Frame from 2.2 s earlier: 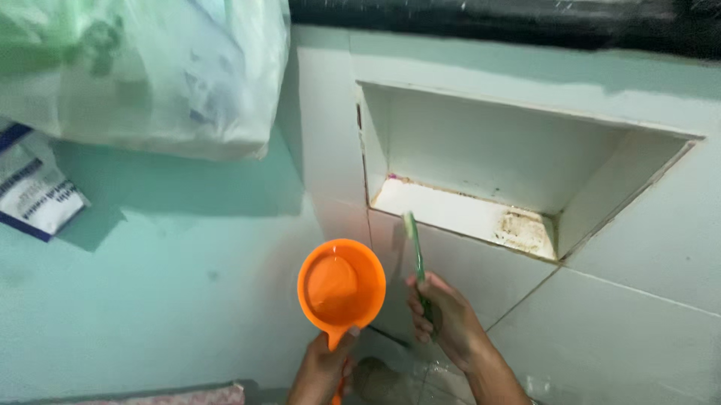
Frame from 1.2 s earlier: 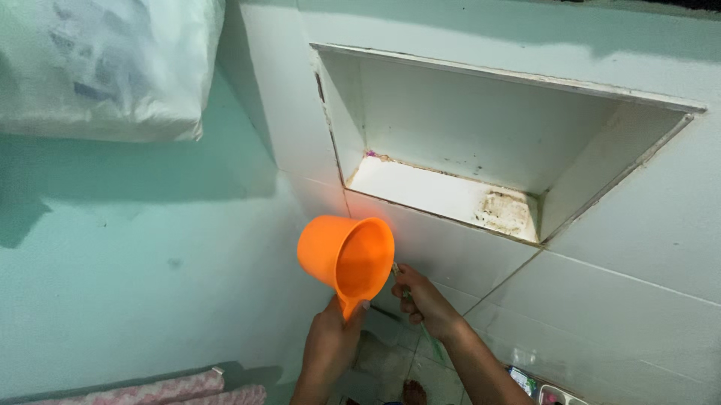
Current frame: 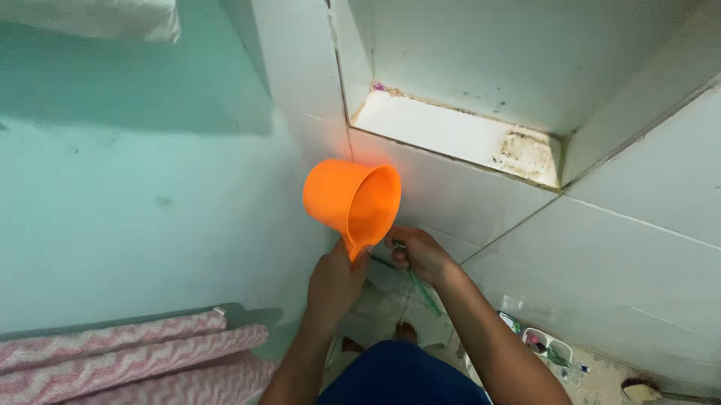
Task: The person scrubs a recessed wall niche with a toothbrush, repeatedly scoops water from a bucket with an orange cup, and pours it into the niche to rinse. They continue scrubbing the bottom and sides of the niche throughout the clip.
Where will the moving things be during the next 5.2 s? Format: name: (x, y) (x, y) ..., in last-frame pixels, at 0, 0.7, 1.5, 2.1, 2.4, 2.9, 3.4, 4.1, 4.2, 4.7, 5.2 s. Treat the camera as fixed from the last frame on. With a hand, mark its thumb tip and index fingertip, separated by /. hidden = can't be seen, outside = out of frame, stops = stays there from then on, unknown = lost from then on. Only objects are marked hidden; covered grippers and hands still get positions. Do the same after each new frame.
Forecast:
orange plastic dipper cup: (353, 202) (350, 205) (336, 223) (328, 228) (325, 228) (329, 226) (325, 225) (313, 210) (304, 207) (278, 191) (258, 172)
green toothbrush: (416, 279) (410, 283) (406, 272) (407, 236) (395, 189) (382, 131) (370, 119) (380, 112) (376, 113) (360, 118) (357, 74)
left hand: (368, 249)/(358, 245) (367, 252)/(352, 256) (352, 259)/(345, 265) (341, 262)/(337, 267) (338, 264)/(336, 269) (342, 263)/(345, 264) (339, 263)/(338, 266) (319, 250)/(339, 267) (315, 250)/(337, 264) (281, 248)/(311, 261) (258, 243)/(294, 253)
right hand: (390, 226)/(385, 236) (389, 231)/(389, 242) (397, 250)/(384, 248) (402, 250)/(391, 233) (410, 197)/(391, 202) (382, 145)/(370, 154) (360, 136)/(356, 148) (372, 136)/(358, 146) (372, 134)/(358, 151) (351, 133)/(336, 148) (347, 93)/(338, 122)

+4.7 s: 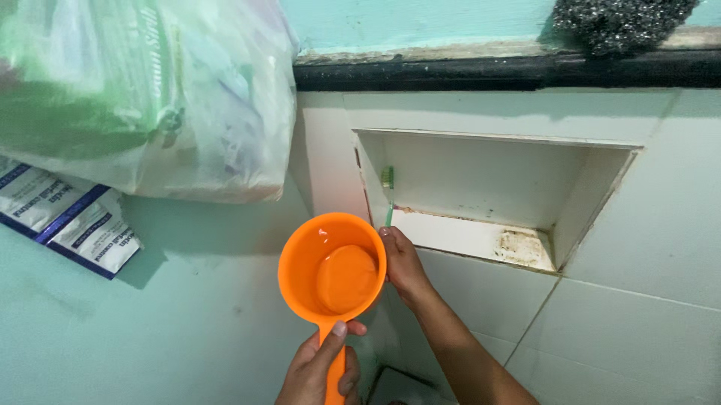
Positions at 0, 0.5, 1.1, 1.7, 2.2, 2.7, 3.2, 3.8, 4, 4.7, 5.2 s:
orange plastic dipper cup: (333, 276) (321, 262) (321, 273) (319, 275) (309, 282) (310, 287) (316, 285) stops
green toothbrush: (389, 217) (384, 189) (382, 210) (382, 211) (371, 194) (378, 224) (380, 204) (373, 197) (377, 204) (375, 184) (373, 198)
left hand: (338, 321)/(361, 333) (322, 316)/(348, 325) (325, 315)/(349, 329) (320, 322)/(346, 333) (313, 326)/(339, 336) (312, 330)/(338, 341) (318, 328)/(343, 340) stops
right hand: (383, 228)/(372, 241) (379, 202)/(374, 222) (376, 223)/(368, 241) (376, 225)/(370, 243) (363, 215)/(362, 232) (370, 239)/(365, 255) (371, 218)/(368, 236) (366, 215)/(365, 236) (370, 220)/(369, 240) (367, 199)/(363, 219) (367, 218)/(364, 238)

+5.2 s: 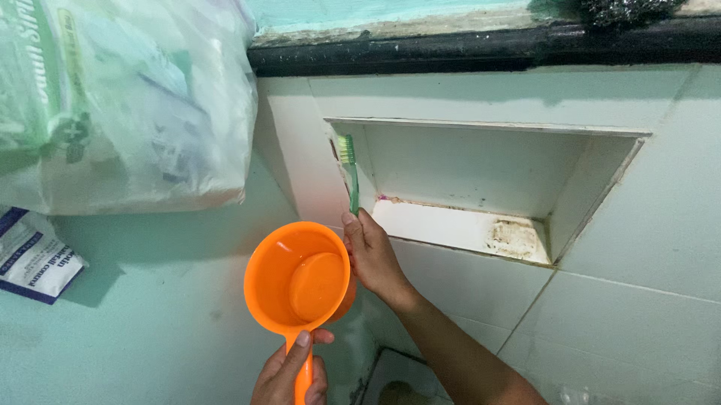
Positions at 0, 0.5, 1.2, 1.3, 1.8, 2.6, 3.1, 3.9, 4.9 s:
green toothbrush: (354, 194) (360, 181) (355, 187) (359, 188) (365, 166) (374, 197) (376, 213) (376, 227) (357, 180)
left hand: (303, 331)/(329, 340) (302, 330)/(328, 341) (304, 331)/(330, 341) (304, 330)/(330, 342) (304, 330)/(330, 341) (308, 327)/(333, 340) (308, 328)/(332, 342) (303, 334)/(329, 346) (291, 337)/(317, 350)
right hand: (347, 216)/(346, 237) (351, 199)/(352, 221) (347, 209)/(347, 231) (353, 207)/(354, 231) (357, 179)/(357, 203) (366, 213)/(365, 235) (367, 229)/(365, 252) (368, 238)/(362, 257) (342, 195)/(344, 222)

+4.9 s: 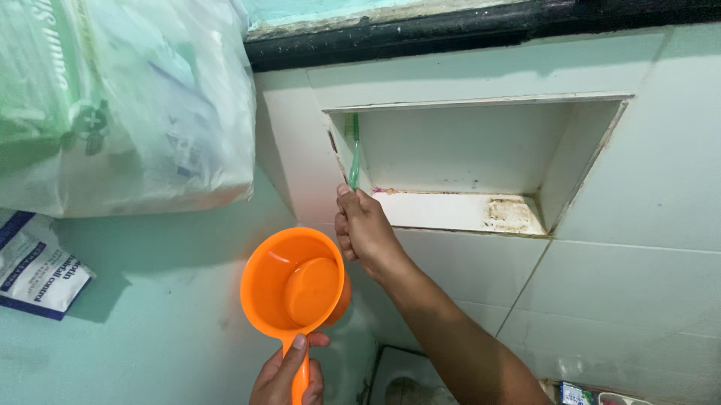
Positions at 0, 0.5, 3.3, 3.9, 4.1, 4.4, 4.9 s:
orange plastic dipper cup: (295, 289) (306, 288) (324, 290) (330, 289) (328, 290) (325, 292) (335, 287)
green toothbrush: (355, 169) (367, 199) (375, 228) (381, 222) (378, 223) (404, 179) (415, 129)
left hand: (299, 331)/(325, 343) (309, 327)/(335, 343) (344, 324)/(360, 323) (341, 325)/(358, 324) (340, 327)/(357, 325) (335, 331)/(352, 328) (336, 333)/(353, 331)
right hand: (342, 185)/(345, 211) (357, 211)/(354, 234) (372, 239)/(372, 262) (382, 237)/(386, 259) (378, 238)/(383, 259) (412, 199)/(428, 202) (431, 146)/(443, 138)

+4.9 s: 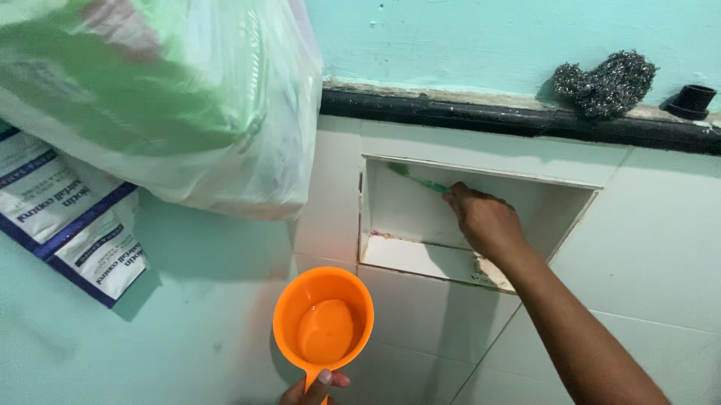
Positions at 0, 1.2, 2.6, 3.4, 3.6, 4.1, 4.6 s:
orange plastic dipper cup: (323, 322) (331, 322) (343, 315) (350, 310) (355, 310) (360, 319) (360, 324)
green toothbrush: (433, 186) (421, 204) (412, 237) (420, 210) (421, 214) (413, 217) (420, 232)
left hand: (323, 369)/(334, 370) (333, 368)/(341, 379) (344, 359)/(349, 362) (353, 353)/(363, 365) (358, 352)/(371, 368) (366, 357)/(381, 376) (365, 363)/(380, 380)
right hand: (446, 201)/(453, 197) (438, 214)/(444, 205) (426, 243)/(437, 243) (436, 221)/(444, 217) (434, 224)/(442, 221) (431, 226)/(442, 228) (434, 239)/(446, 240)

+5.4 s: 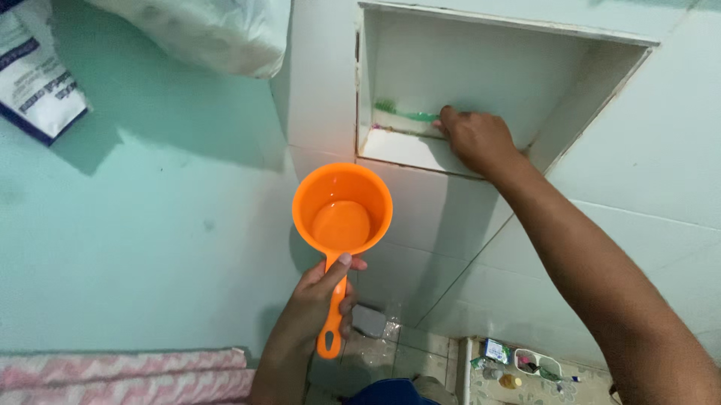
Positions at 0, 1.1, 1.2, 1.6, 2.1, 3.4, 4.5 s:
orange plastic dipper cup: (341, 219) (360, 243) (360, 240) (357, 232) (358, 214) (365, 222) (366, 222)
green toothbrush: (419, 116) (412, 133) (411, 133) (421, 111) (420, 106) (420, 90) (416, 110)
left hand: (345, 255)/(362, 269) (368, 277)/(386, 286) (365, 276)/(383, 285) (362, 267)/(380, 276) (363, 249)/(383, 261) (368, 256)/(387, 269) (368, 256)/(385, 269)
right hand: (433, 125)/(449, 126) (428, 138)/(443, 136) (429, 140)/(443, 136) (436, 122)/(452, 120) (433, 119)/(449, 116) (434, 108)/(451, 104) (432, 120)/(449, 120)

